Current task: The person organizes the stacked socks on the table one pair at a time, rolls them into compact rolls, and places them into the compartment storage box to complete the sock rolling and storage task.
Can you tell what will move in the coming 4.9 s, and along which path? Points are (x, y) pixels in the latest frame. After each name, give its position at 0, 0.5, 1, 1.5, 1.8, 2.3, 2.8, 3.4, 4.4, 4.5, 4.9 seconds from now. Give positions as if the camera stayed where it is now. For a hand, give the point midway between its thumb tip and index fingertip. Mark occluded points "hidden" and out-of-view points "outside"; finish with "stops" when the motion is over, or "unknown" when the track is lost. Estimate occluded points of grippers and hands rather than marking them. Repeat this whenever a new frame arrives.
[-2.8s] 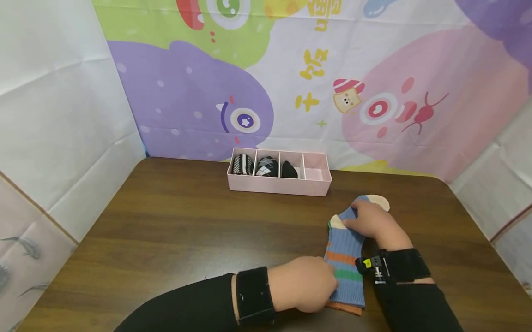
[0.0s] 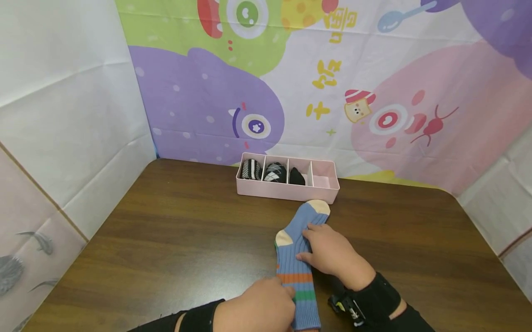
pair of blue striped socks: (293, 256) (292, 256) (291, 257) (286, 256) (283, 257) (284, 258) (281, 258) (282, 257) (281, 253) stops
left hand: (288, 318) (286, 319) (286, 321) (283, 321) (280, 322) (273, 317) unknown

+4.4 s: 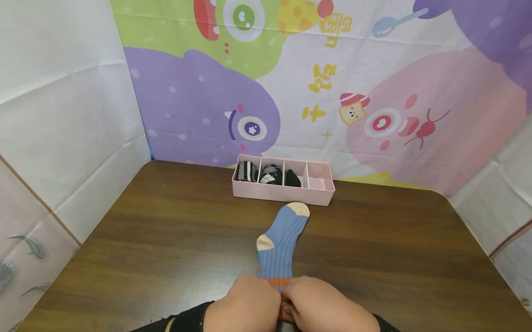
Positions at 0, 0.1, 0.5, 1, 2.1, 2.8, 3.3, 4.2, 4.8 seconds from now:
pair of blue striped socks: (277, 255) (277, 254) (278, 251) (278, 250) (281, 245) (283, 243) (284, 244) stops
left hand: (265, 308) (266, 302) (273, 288) (277, 294) (272, 276) (270, 275) (273, 278) (274, 276) (274, 267)
right hand: (274, 300) (272, 296) (275, 295) (278, 300) (282, 277) (279, 279) (282, 280) (281, 273) (279, 276)

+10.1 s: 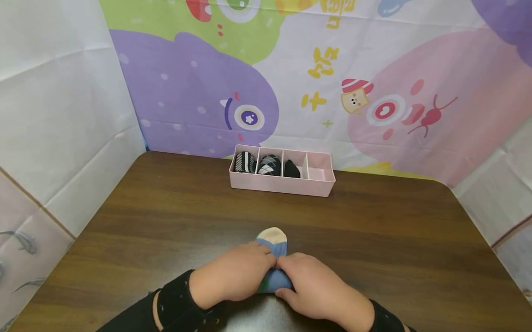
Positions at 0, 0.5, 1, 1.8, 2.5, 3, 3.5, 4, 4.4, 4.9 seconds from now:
right hand: (272, 275) (272, 268) (274, 271) (275, 261) (276, 267) (277, 261) (276, 253) (279, 251) (279, 249) (280, 241)

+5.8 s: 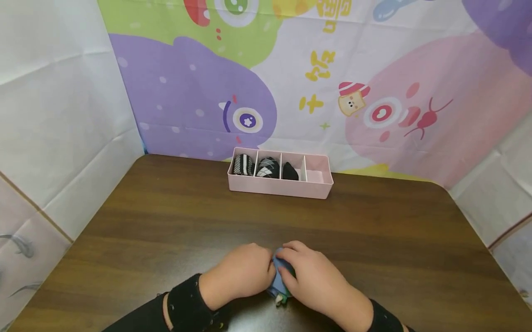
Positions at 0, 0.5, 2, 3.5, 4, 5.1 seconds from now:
left hand: (266, 264) (268, 272) stops
right hand: (272, 257) (272, 265) (272, 266) (277, 260) (289, 267) (271, 269)

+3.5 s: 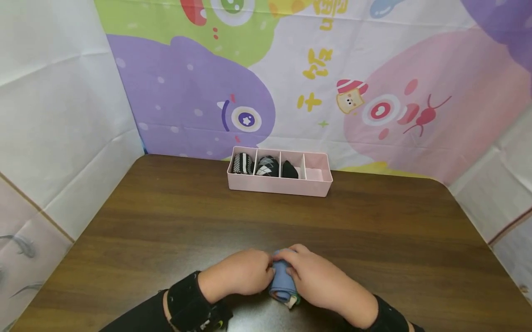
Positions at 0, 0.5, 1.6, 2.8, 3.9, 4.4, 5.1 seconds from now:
pair of blue striped socks: (283, 279) (284, 277) (284, 272) (282, 272) (282, 274) (308, 203) (308, 164)
left hand: (268, 271) (268, 271) (271, 269) (240, 157) stops
right hand: (276, 257) (288, 265) (271, 266) (271, 268) (273, 271) (298, 200) (302, 161)

